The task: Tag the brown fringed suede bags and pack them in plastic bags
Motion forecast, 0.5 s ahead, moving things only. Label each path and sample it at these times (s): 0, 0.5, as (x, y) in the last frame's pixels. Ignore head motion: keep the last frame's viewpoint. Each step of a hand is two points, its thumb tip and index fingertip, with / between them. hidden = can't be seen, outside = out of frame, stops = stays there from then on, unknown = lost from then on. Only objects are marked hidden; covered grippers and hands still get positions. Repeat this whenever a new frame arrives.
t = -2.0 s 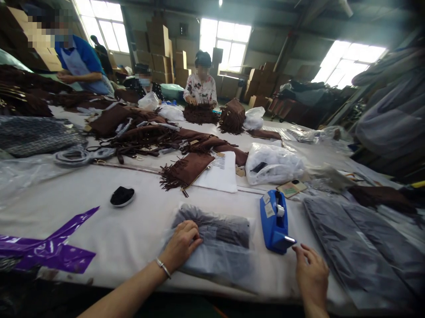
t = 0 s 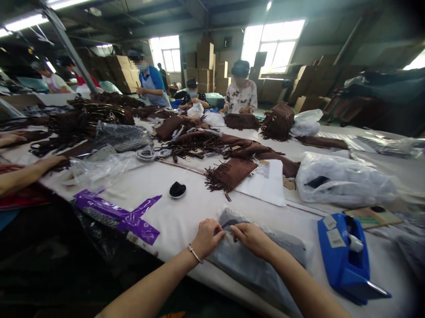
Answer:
right hand: (231, 229)/(236, 243) (230, 233)/(236, 228)

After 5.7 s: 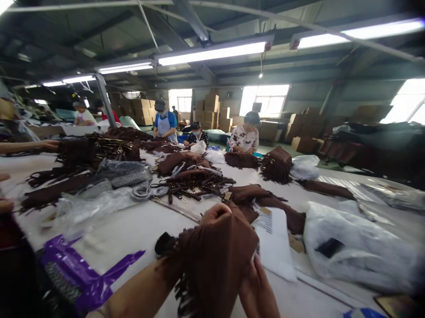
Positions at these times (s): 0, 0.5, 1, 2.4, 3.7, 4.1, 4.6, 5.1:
brown fringed suede bag: (216, 261) (257, 232) outside outside outside outside outside outside
right hand: (256, 262)/(237, 251) (269, 256)/(262, 227) outside outside outside/(230, 306) outside/(223, 315) outside/(221, 307) outside

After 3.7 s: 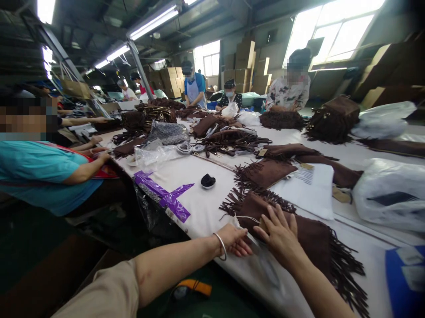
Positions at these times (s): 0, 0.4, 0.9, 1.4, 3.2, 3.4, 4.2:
brown fringed suede bag: (299, 240) (296, 240) (294, 235) (282, 248) (279, 254) (272, 251) (272, 250)
left hand: (252, 228)/(249, 246) (235, 223)/(234, 234) (231, 211)/(240, 225) (235, 215)/(243, 221) (296, 291)/(317, 296) (303, 308)/(317, 315) (256, 200)/(256, 213)
right hand: (258, 229)/(262, 216) (264, 245)/(256, 219) (261, 228)/(254, 216) (255, 257)/(244, 241) (404, 298)/(363, 267) (355, 277)/(335, 252) (336, 249)/(320, 250)

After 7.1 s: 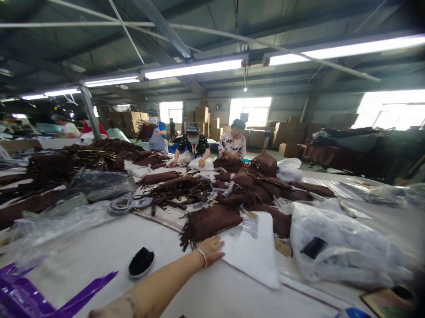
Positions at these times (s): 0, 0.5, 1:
translucent plastic packing bag: (252, 246) (250, 248) (257, 254)
left hand: (225, 257)/(226, 245) (230, 249)/(229, 249) (237, 231)/(237, 235)

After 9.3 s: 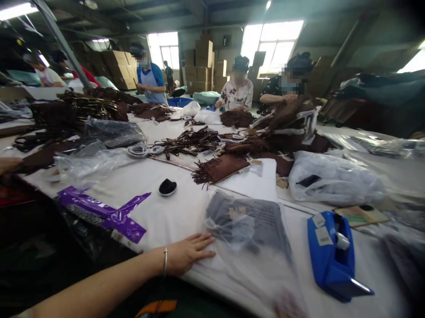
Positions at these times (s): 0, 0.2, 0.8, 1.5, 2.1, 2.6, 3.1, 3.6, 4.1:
brown fringed suede bag: (247, 224) (249, 225) (246, 226) (239, 241) (236, 237) (238, 236) (237, 243) stops
translucent plastic packing bag: (251, 247) (252, 247) (246, 248) (238, 251) (236, 245) (238, 245) (238, 252) (233, 251) (237, 250)
left hand: (189, 264)/(217, 256) (185, 262)/(218, 259) (197, 258)/(206, 251) (220, 242)/(224, 235) (223, 240)/(219, 242) (223, 239)/(220, 241) (221, 241)/(219, 240) stops

